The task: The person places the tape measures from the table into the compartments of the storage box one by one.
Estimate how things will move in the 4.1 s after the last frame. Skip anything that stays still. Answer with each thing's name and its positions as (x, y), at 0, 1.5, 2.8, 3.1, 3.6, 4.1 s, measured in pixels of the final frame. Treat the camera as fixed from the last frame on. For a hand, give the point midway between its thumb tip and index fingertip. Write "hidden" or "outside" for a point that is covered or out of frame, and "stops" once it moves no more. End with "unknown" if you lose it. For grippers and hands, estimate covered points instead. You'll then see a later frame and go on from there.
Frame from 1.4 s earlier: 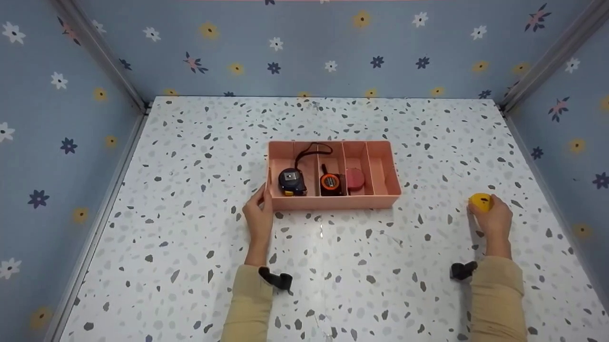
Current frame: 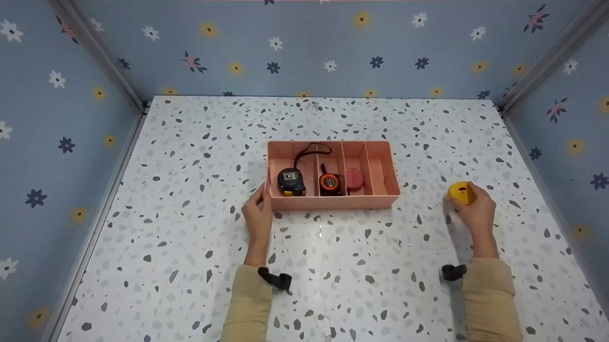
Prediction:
yellow tape measure: (461, 193) (419, 182) (389, 177) (386, 177) stops
right hand: (454, 184) (409, 176) (377, 174) (374, 174) stops

